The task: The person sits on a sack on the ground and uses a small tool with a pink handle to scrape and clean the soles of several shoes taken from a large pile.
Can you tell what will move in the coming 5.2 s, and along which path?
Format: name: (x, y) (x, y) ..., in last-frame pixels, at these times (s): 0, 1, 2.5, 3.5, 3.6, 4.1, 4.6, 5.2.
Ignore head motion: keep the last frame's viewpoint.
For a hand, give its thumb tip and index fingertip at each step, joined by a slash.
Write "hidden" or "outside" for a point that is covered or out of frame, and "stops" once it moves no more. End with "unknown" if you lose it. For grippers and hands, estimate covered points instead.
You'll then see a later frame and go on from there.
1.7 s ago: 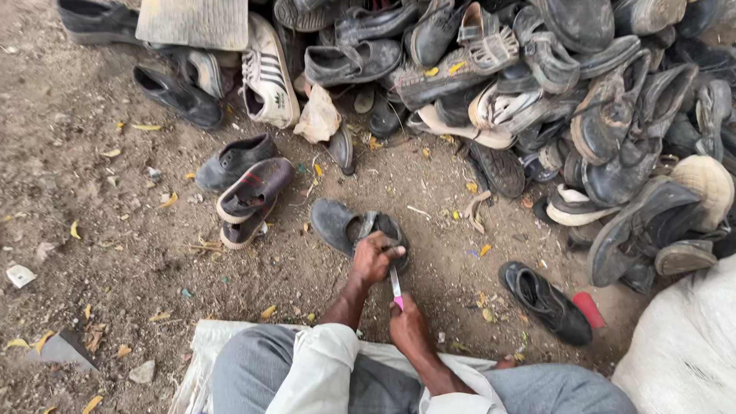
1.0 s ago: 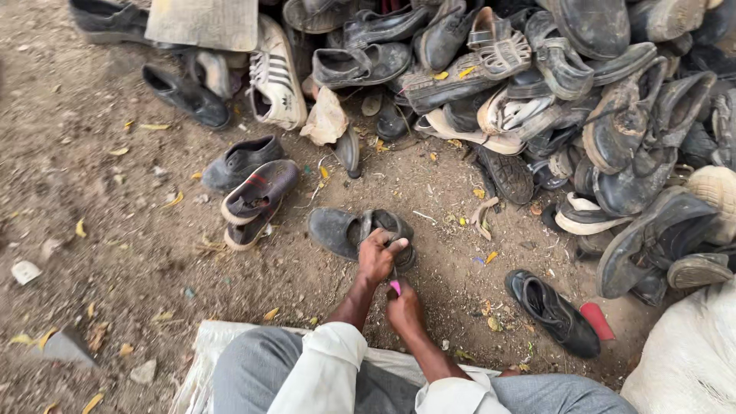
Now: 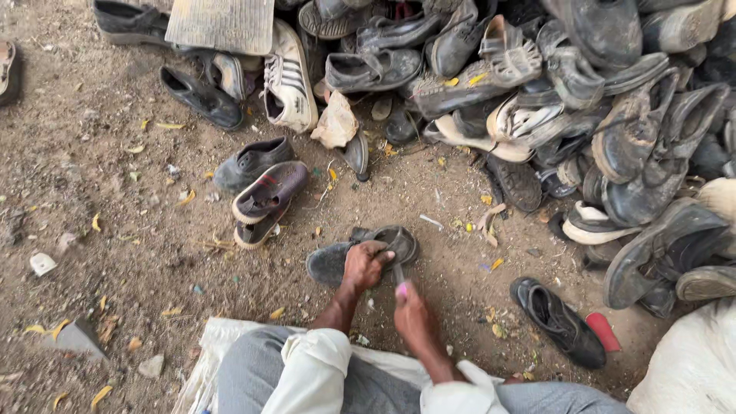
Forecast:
pink-handled knife: (400, 281) (385, 289) (400, 289) (385, 333) (386, 318) (378, 316) (397, 323) (409, 323)
black strap shoe (sole part): (360, 255) (359, 254) (385, 257) (377, 248) (376, 249) (382, 250) (396, 250) (401, 257)
black strap shoe upper: hidden hidden hidden hidden hidden hidden (366, 235) (349, 243)
left hand: (391, 255)/(389, 249) (379, 245)/(379, 245) (389, 287)/(383, 281) (388, 268)/(384, 269) (388, 269)/(386, 271) (381, 258)/(382, 264) (383, 254)/(374, 249) (382, 272)/(378, 250)
right hand: (400, 294)/(403, 290) (388, 310)/(389, 309) (400, 291)/(401, 293) (382, 340)/(382, 342) (385, 323)/(383, 330) (374, 319)/(371, 323) (394, 332)/(399, 330) (412, 335)/(415, 331)

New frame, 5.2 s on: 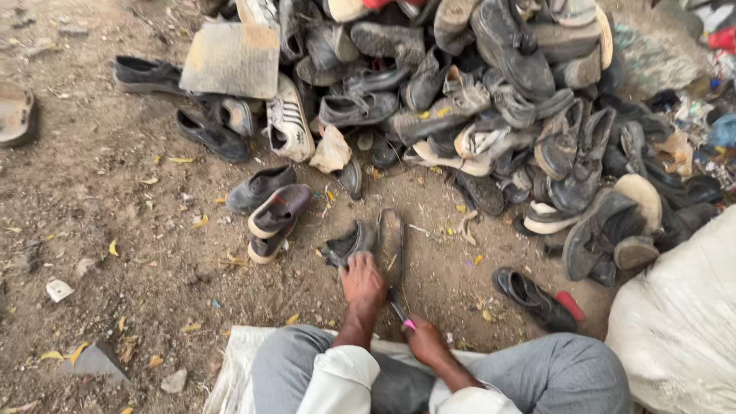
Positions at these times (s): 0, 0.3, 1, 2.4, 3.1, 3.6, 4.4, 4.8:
pink-handled knife: (401, 316) (420, 276) (396, 273) (391, 299) (386, 293) (375, 286) (375, 299) (365, 291)
black strap shoe upper: (347, 245) (347, 258) (341, 255) (341, 250) (335, 250) (329, 240) (335, 237) (324, 242)
left hand: (376, 267)/(372, 249) (371, 266)/(370, 274) (361, 268)/(360, 273) (375, 258)/(375, 262) (372, 262)/(365, 262) (369, 263)/(360, 265) (370, 261)/(362, 265) (350, 275)/(343, 256)
right hand: (405, 326)/(407, 323) (433, 285)/(431, 283) (403, 279)/(397, 275) (391, 303)/(386, 288) (389, 296)/(382, 285) (380, 289)/(371, 283) (383, 309)/(373, 300) (378, 304)/(371, 292)

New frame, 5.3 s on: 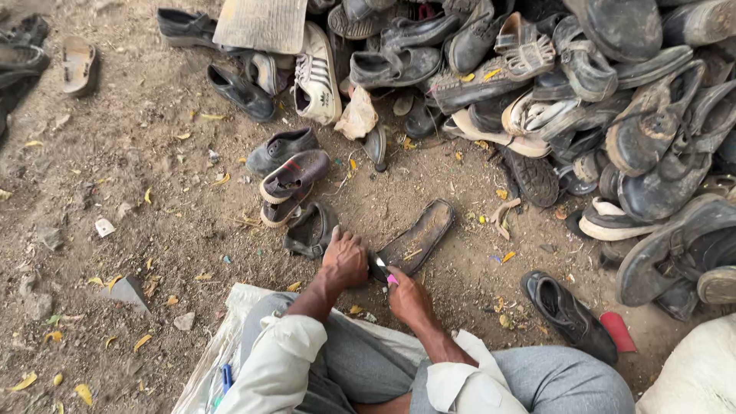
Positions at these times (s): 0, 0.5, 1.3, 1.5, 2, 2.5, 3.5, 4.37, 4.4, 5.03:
pink-handled knife: (385, 271) (390, 278) (392, 273) (395, 282) (392, 281) (382, 275) (376, 311) (433, 277) (432, 276) (424, 252)
black strap shoe upper: (312, 230) (317, 236) (317, 233) (320, 231) (317, 224) (326, 222) (331, 223) (340, 233) (340, 233) (218, 232)
left hand: (362, 267)/(359, 253) (374, 263)/(369, 260) (383, 256)/(382, 254) (374, 249)/(377, 245) (383, 247)/(378, 254) (389, 247)/(381, 249) (395, 257)/(385, 248) (412, 280)/(392, 259) (410, 277)/(392, 260) (216, 254)/(228, 240)
right hand: (394, 284)/(391, 267) (394, 281)/(389, 264) (395, 278)/(390, 268) (396, 284)/(391, 266) (396, 292)/(395, 281) (385, 280)/(381, 267) (391, 322)/(382, 308) (436, 287)/(438, 272) (434, 286)/(436, 271) (428, 271)/(432, 256)

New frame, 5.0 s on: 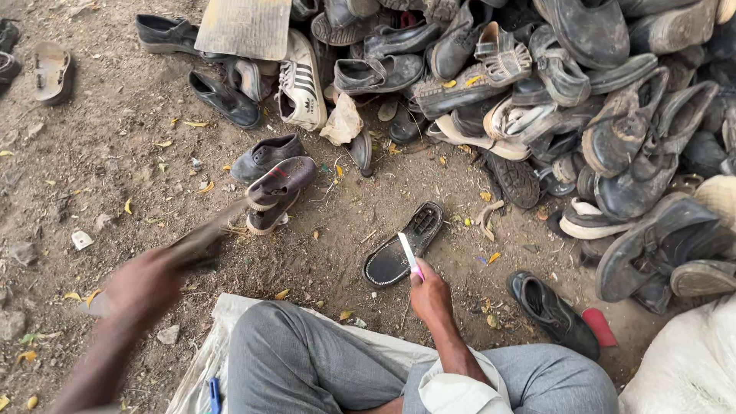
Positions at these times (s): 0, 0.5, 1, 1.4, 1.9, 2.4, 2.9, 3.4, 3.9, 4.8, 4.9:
pink-handled knife: (409, 256) (420, 244) (474, 247) (479, 219) (439, 234) (424, 247) (438, 237) (440, 247) (423, 270) (424, 279) (423, 278)
black strap shoe (sole part): (404, 244) (404, 244) (414, 236) (386, 236) hidden hidden hidden hidden hidden hidden hidden
small grey shoe: (360, 151) (360, 151) (360, 151) (360, 151) (360, 151) (364, 136) (369, 206) (410, 250) (413, 254) (406, 243) (408, 247)
left hand: (199, 268)/(211, 252) (223, 312)/(208, 300) (398, 265)/(372, 258) (353, 222)/(357, 236) (277, 163)/(265, 167) (383, 157)/(356, 142) (418, 237)/(390, 210) (390, 255)/(386, 241) (414, 268)/(402, 254) (406, 261)/(404, 259) (408, 262)/(405, 261)
right hand: (414, 275)/(418, 260) (421, 266)/(426, 248) (477, 270)/(481, 248) (477, 241)/(486, 221) (444, 258)/(448, 233) (429, 265)/(432, 240) (440, 260)/(448, 238) (447, 271)/(451, 252) (435, 290)/(434, 279) (430, 302)/(432, 293) (428, 299)/(431, 290)

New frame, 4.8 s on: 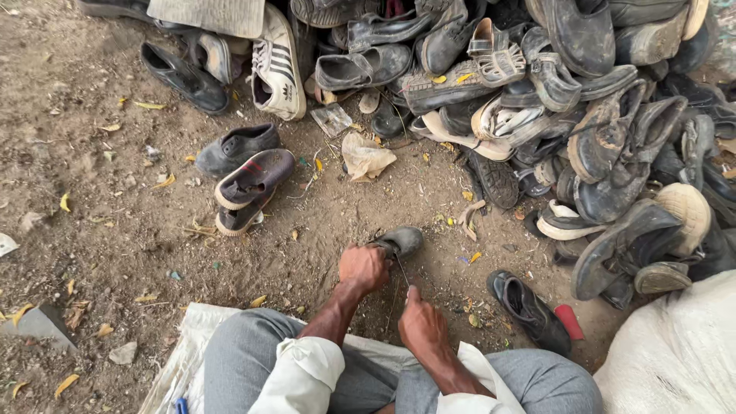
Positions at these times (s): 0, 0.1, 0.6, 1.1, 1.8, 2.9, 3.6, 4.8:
pink-handled knife: (406, 279) (404, 279) (403, 283) (395, 278) (392, 281) (376, 289) (375, 294) (391, 301)
small grey shoe: (392, 246) (394, 250) (395, 248) (396, 248) (395, 239) (390, 236) (389, 233) (387, 227)
left hand: (389, 263)/(386, 261) (391, 264)/(386, 263) (387, 259)/(386, 253) (385, 254)/(389, 250) (391, 253)/(388, 251) (384, 251)/(377, 253) (384, 261)/(380, 259) (405, 266)/(399, 268)
right hand: (413, 303)/(414, 294) (411, 300)/(412, 290) (406, 302)/(410, 295) (394, 288)/(390, 295) (390, 289)/(388, 292) (376, 299)/(373, 301) (372, 300)/(370, 293) (388, 303)/(382, 304)

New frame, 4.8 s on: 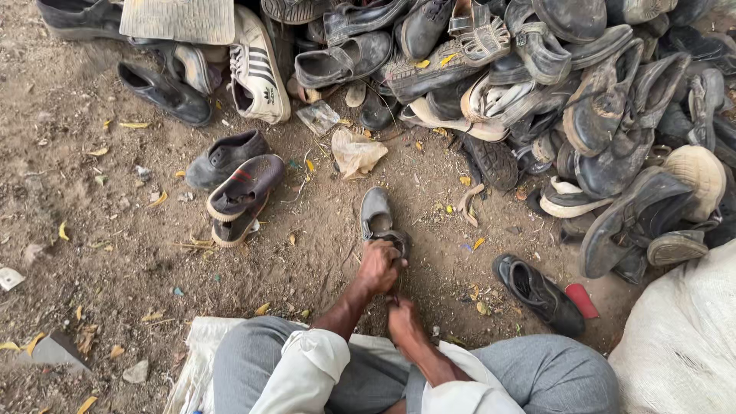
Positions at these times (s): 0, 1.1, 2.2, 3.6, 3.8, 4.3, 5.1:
pink-handled knife: (394, 297) (390, 266) (386, 275) (374, 269) (374, 263) (372, 261) (376, 277)
small grey shoe: (381, 223) (343, 247) (339, 242) (353, 246) (355, 241) (352, 240) (361, 247)
left hand: (404, 261)/(398, 264) (382, 271)/(377, 265) (385, 250)/(382, 243) (351, 280)/(347, 266) (362, 282)/(349, 262) (363, 272)/(350, 265) (360, 273)/(350, 272)
right hand: (391, 299)/(386, 301) (392, 279)/(393, 282) (386, 289)/(391, 293) (374, 279)/(379, 280) (375, 274)/(379, 275) (372, 274)/(378, 273) (374, 285)/(379, 288)

